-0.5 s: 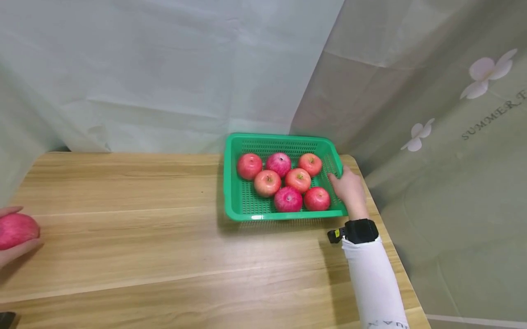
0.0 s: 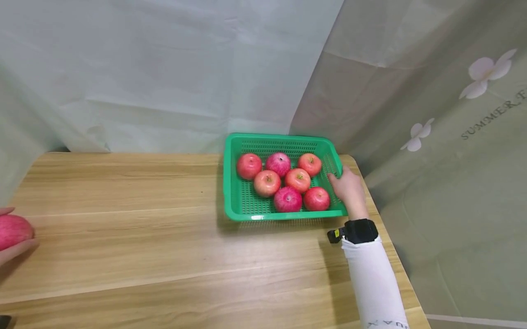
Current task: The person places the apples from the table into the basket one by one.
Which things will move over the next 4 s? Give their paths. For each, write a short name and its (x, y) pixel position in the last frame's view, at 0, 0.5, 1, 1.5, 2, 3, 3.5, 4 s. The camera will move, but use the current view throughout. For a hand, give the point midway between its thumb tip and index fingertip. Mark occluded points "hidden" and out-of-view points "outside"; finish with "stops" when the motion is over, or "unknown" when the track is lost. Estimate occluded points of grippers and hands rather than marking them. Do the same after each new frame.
dark pink-red apple: hidden (28, 224) (65, 210) (109, 196) (160, 182) (245, 189) (255, 191) (256, 196)

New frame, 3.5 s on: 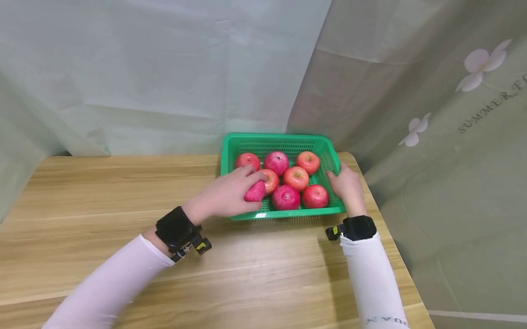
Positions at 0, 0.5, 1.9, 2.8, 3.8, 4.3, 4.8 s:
left hand: (254, 193) (258, 200) (255, 201) (243, 183) (83, 241) unknown
right hand: (325, 168) (324, 169) (325, 169) (337, 155) (322, 248) (311, 247) (310, 248)

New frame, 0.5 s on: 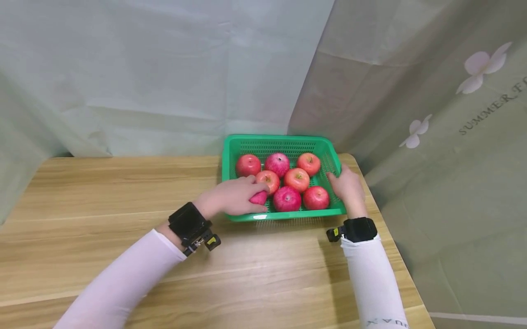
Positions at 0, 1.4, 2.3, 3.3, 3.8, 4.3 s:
left hand: (259, 202) (256, 203) (245, 184) (85, 242) unknown
right hand: (325, 170) (325, 170) (338, 156) (323, 249) (312, 249) (311, 249)

